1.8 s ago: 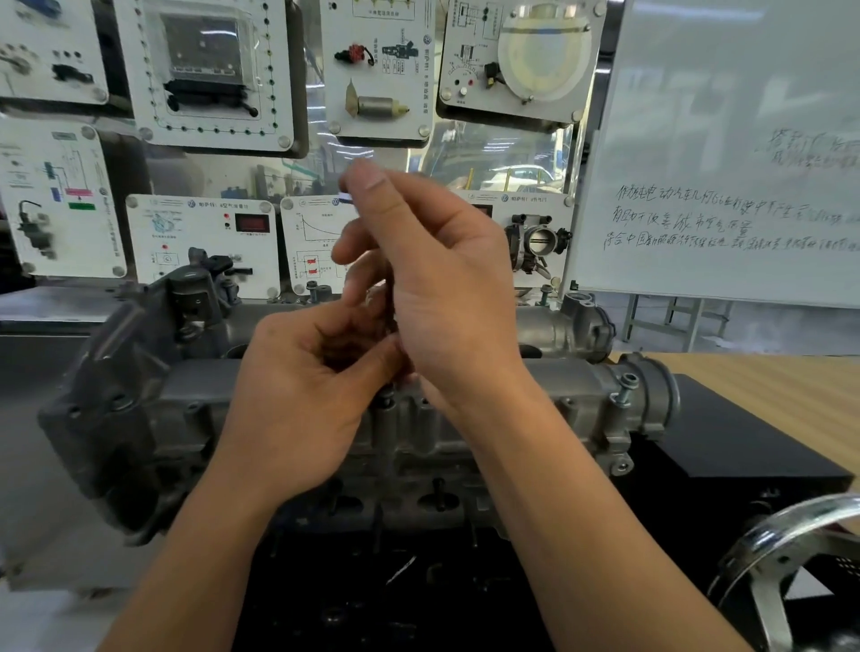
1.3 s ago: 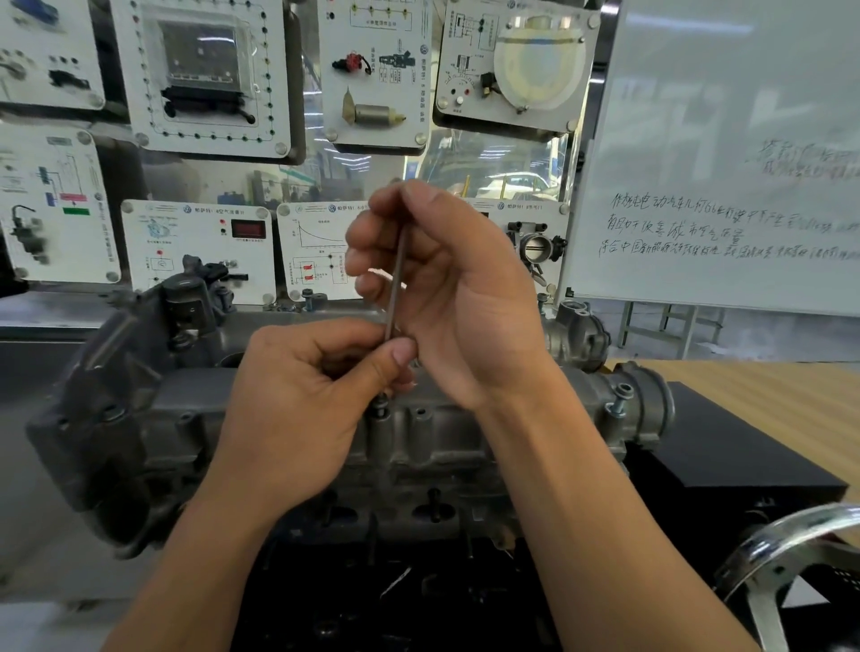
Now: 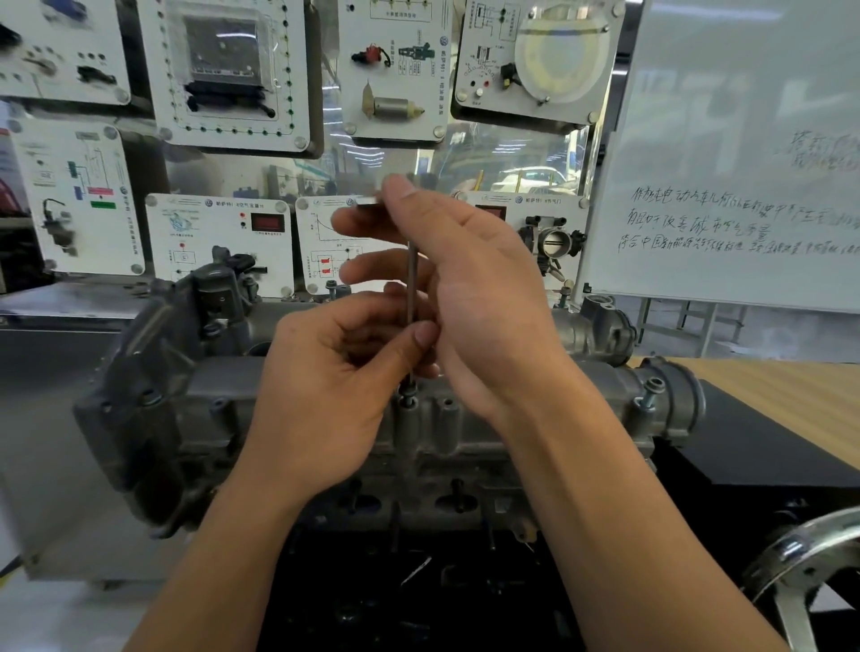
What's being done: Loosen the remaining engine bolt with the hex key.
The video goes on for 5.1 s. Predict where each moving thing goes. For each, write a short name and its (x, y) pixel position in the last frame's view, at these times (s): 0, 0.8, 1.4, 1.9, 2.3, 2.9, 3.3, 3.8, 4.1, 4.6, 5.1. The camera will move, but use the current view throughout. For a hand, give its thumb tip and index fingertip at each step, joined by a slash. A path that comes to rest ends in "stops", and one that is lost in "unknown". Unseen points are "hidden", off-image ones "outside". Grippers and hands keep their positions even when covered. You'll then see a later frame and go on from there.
L-shaped metal hex key: (411, 285) (419, 281) (409, 288) (423, 284) (425, 285) (421, 275) (416, 283) (420, 280) (427, 276) (415, 278) (422, 278)
left hand: (433, 325)/(444, 312) (431, 325)/(431, 323) (431, 321)/(444, 310) (433, 325)/(434, 334) (439, 333)/(430, 340) (439, 331)/(422, 341) (425, 316)/(430, 331) (423, 325)/(419, 334) (437, 330)/(447, 325) (424, 326)/(444, 318) (426, 321)/(442, 319)
right hand: (378, 186)/(360, 220) (442, 178)/(418, 172) (361, 188)/(360, 215) (431, 210)/(405, 213) (450, 166)/(415, 191) (419, 177)/(401, 192) (417, 188)/(393, 215) (440, 165)/(417, 201) (407, 191)/(404, 201) (408, 176)/(382, 199) (410, 179)/(400, 215)

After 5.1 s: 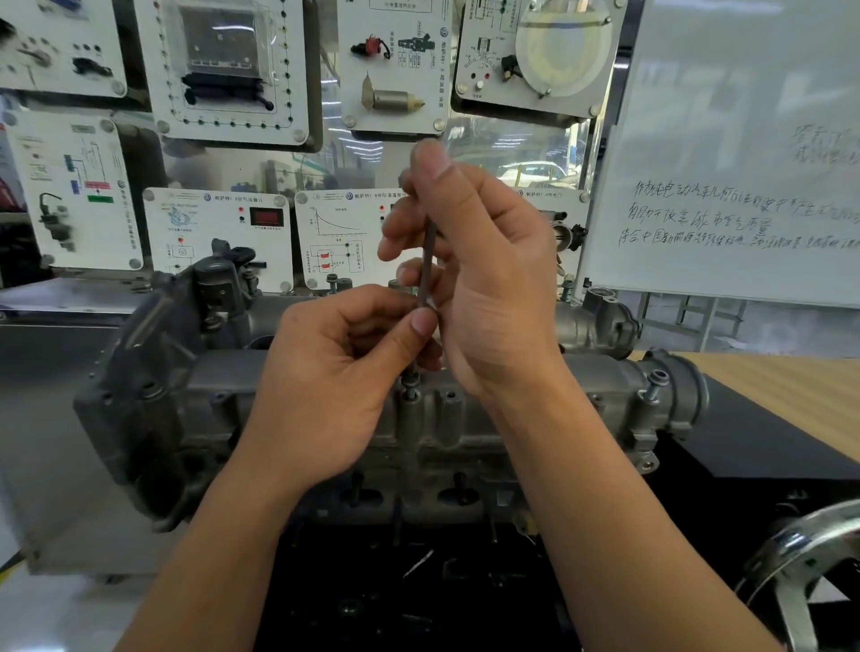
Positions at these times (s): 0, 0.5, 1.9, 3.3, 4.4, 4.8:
left hand: (430, 313)/(445, 311) (432, 315)/(447, 324) (435, 317)/(446, 328) (442, 328)/(464, 335) (439, 332)/(446, 340) (443, 336)/(436, 337)
right hand: (414, 167)/(404, 204) (445, 161)/(414, 179) (453, 167)/(388, 172) (374, 158)/(392, 211) (441, 168)/(420, 168) (390, 158)/(381, 185)

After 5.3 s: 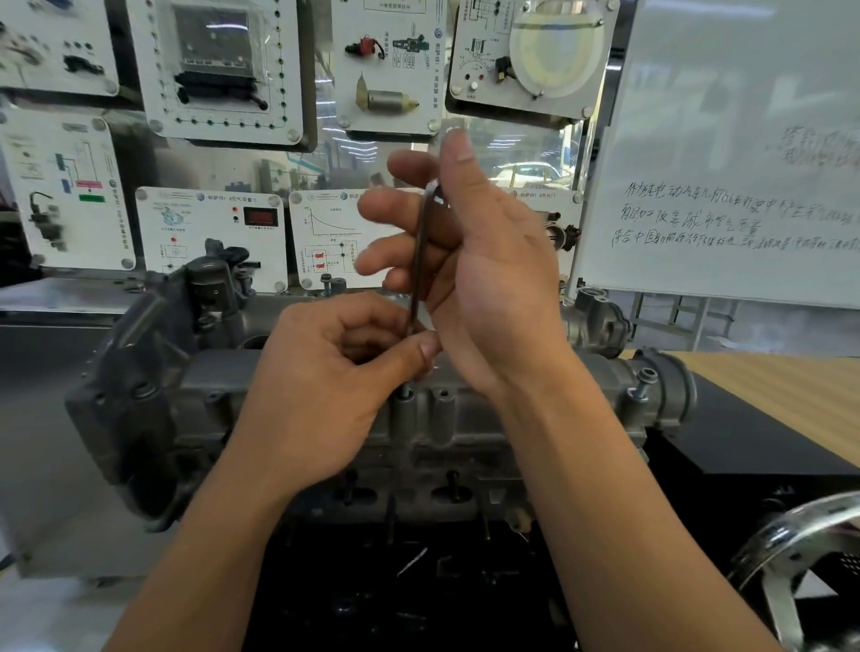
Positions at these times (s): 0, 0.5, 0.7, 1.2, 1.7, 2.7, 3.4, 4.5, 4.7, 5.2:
L-shaped metal hex key: (417, 272) (419, 268) (415, 270) (415, 267) (408, 268) (413, 270) (412, 262) (410, 263) (412, 258) (408, 303)
left hand: (444, 334)/(430, 341) (416, 328)/(432, 334) (425, 326)/(423, 340) (412, 322)/(426, 326) (419, 330)/(426, 330) (418, 329)/(434, 340) (417, 328)/(432, 339) (416, 335)/(436, 339) stops
right hand: (447, 139)/(388, 175) (423, 142)/(377, 202) (402, 164)/(393, 193) (427, 176)/(404, 201) (451, 138)/(398, 177) (420, 158)/(398, 207) (413, 154)/(397, 191) (438, 156)/(390, 167) (412, 162)/(386, 162) (373, 167)/(398, 212)

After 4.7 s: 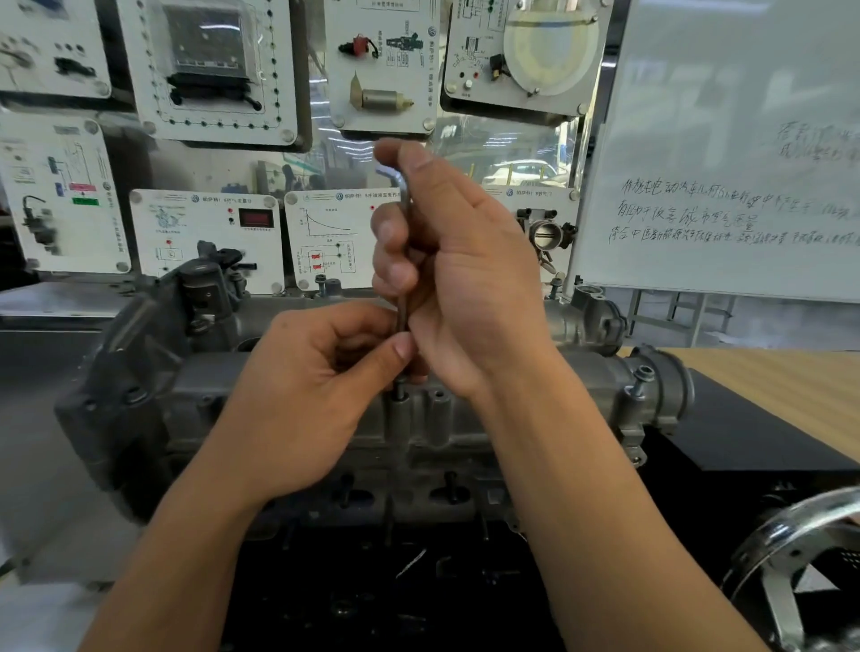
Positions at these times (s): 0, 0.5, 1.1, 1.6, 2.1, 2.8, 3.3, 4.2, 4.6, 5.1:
L-shaped metal hex key: (404, 258) (401, 303) (397, 261) (399, 281) (425, 253) (244, 273) (248, 278) (230, 264) (253, 271) (251, 287)
silver socket-head bolt: (399, 390) (399, 390) (398, 389) hidden hidden (374, 385) hidden hidden hidden hidden
left hand: (411, 338)/(429, 342) (411, 337)/(434, 337) (414, 333)/(417, 335) (423, 379)/(417, 335) (425, 371)/(430, 347) (247, 294)/(276, 273) (262, 324)/(280, 302) (252, 305)/(292, 291) (286, 311)/(295, 294) (271, 321)/(304, 294)
right hand: (403, 160)/(376, 161) (362, 166)/(388, 212) (400, 154)/(366, 216) (393, 172)/(374, 206) (434, 79)/(400, 108) (233, 187)/(212, 204) (225, 210)/(200, 214) (194, 253)/(170, 220) (211, 255)/(230, 255) (240, 245)/(222, 271)

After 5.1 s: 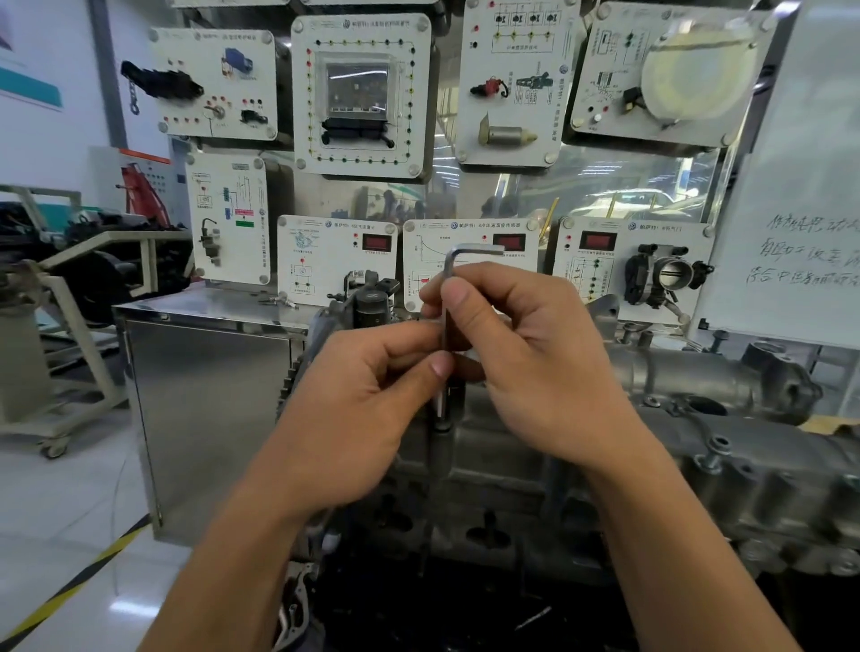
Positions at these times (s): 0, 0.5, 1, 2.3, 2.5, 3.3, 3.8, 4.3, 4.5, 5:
L-shaped metal hex key: (445, 325) (451, 320) (441, 317) (458, 315) (453, 312) (455, 311) (457, 311) (456, 306) (453, 307) (458, 300)
left hand: (456, 357)/(490, 336) (457, 356)/(490, 332) (475, 357)/(439, 359) (464, 361)/(494, 342) (462, 361)/(492, 350) (455, 354)/(486, 354) (458, 350)/(477, 348) (472, 349)/(472, 351) (465, 355)/(497, 327) (470, 352)/(488, 330)
right hand: (442, 287)/(424, 309) (443, 294)/(417, 321) (420, 311)/(445, 325) (430, 305)/(423, 332) (443, 301)/(413, 321) (450, 293)/(424, 324) (445, 297)/(429, 331) (447, 298)/(430, 322) (433, 302)/(422, 325) (437, 305)/(423, 326)

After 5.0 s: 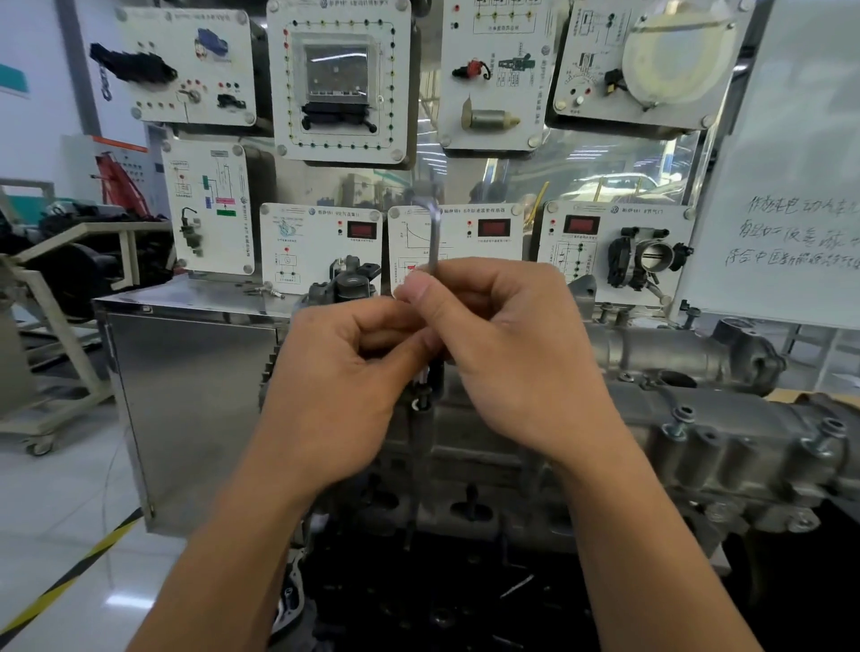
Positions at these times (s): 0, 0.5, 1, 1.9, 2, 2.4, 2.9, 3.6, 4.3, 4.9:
L-shaped metal hex key: (433, 280) (435, 285) (431, 282) (420, 285) (422, 285) (410, 276) (479, 214) (325, 297) (301, 296) (300, 291)
left hand: (446, 330)/(463, 309) (443, 328)/(448, 315) (453, 333)/(437, 329) (434, 396)/(433, 363) (436, 390)/(441, 366) (433, 383)/(438, 381) (441, 401)/(441, 377) (333, 333)/(355, 284) (314, 332)/(326, 315) (320, 337)/(315, 316)
right hand: (413, 284)/(399, 306) (403, 291)/(396, 300) (408, 282)/(397, 304) (425, 284)/(405, 314) (432, 280)/(407, 310) (408, 252)/(387, 285) (489, 169)/(458, 189) (324, 287)/(323, 329) (298, 278)/(285, 297) (278, 283)/(281, 284)

